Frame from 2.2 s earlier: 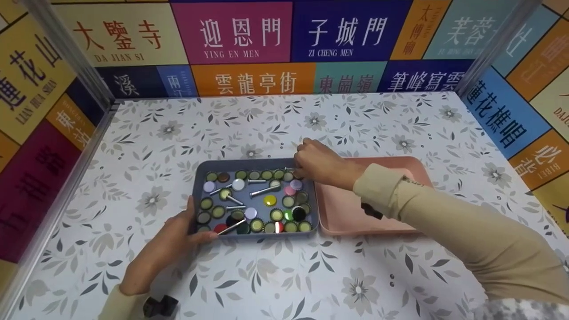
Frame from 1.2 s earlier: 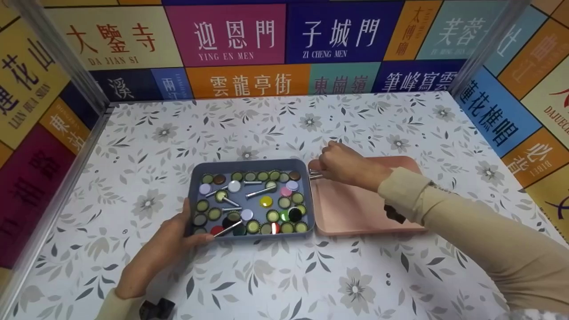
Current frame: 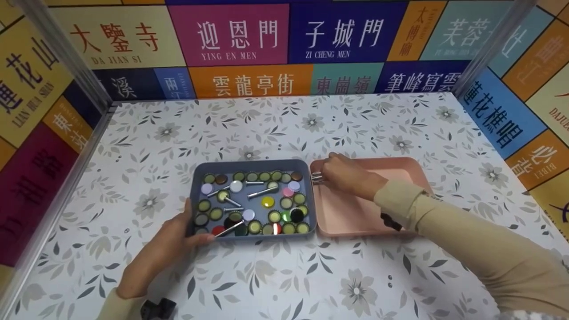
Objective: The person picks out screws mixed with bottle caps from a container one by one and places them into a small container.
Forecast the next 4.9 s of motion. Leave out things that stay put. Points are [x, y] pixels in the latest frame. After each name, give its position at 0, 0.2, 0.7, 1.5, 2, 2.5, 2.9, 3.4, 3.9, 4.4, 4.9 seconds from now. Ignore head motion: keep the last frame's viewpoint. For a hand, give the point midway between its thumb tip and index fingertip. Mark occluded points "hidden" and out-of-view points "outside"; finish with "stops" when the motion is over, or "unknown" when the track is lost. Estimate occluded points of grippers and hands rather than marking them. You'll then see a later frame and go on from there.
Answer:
right hand: [323, 174] [321, 174] [333, 177] [321, 174] [317, 175] [312, 182] [302, 182] [293, 184] [287, 185] [283, 184] [282, 186]

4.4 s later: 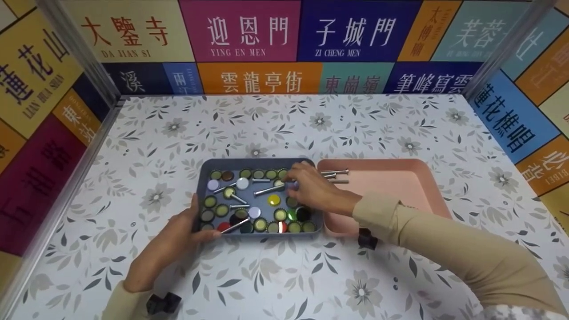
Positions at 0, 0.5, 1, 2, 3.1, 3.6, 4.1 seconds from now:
long silver screw: [269, 190] [269, 190] [269, 190] [269, 189] [269, 189] [269, 189] [276, 181]

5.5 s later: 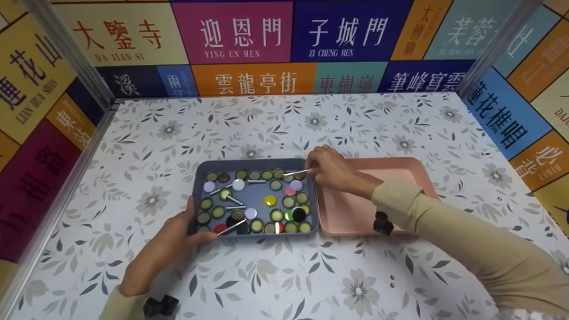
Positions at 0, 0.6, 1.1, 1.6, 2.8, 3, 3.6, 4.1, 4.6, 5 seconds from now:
long silver screw: [299, 172] [311, 172] [321, 171] [330, 172] [330, 185] stops
right hand: [315, 167] [327, 168] [336, 167] [346, 169] [346, 181] [345, 181] [343, 182] [339, 179] [333, 176] [326, 178]

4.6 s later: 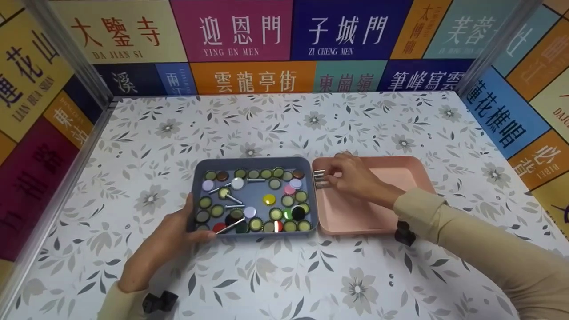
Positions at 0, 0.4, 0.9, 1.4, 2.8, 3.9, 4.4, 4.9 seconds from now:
right hand: [333, 174] [325, 176] [313, 182] [293, 190] [265, 205] [249, 215] stops

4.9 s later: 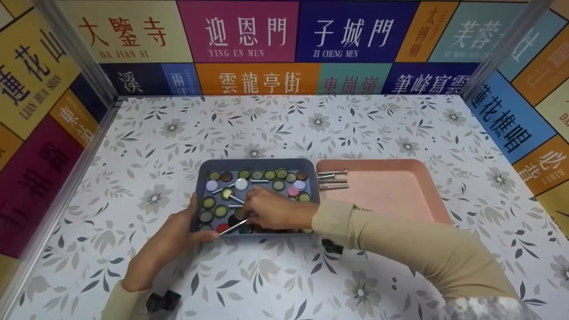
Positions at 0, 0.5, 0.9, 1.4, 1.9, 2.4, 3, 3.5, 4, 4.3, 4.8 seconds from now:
long silver screw: [234, 227] [234, 227] [234, 226] [234, 225] [235, 223] [243, 217] [259, 209] [272, 199] [283, 192] [288, 190] [298, 188]
right hand: [252, 216] [252, 216] [252, 215] [252, 216] [254, 211] [262, 207] [278, 199] [292, 191] [302, 186] [308, 184] [318, 184]

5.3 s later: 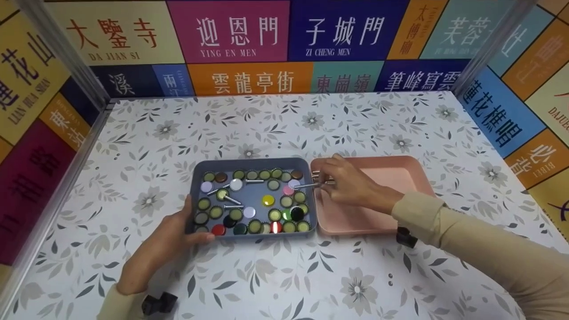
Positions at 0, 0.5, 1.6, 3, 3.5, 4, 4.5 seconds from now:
long silver screw: [309, 186] [322, 185] [329, 190] [328, 187] [324, 187] [324, 187] hidden
right hand: [327, 182] [342, 182] [347, 185] [345, 182] [337, 178] [329, 178] [319, 176]

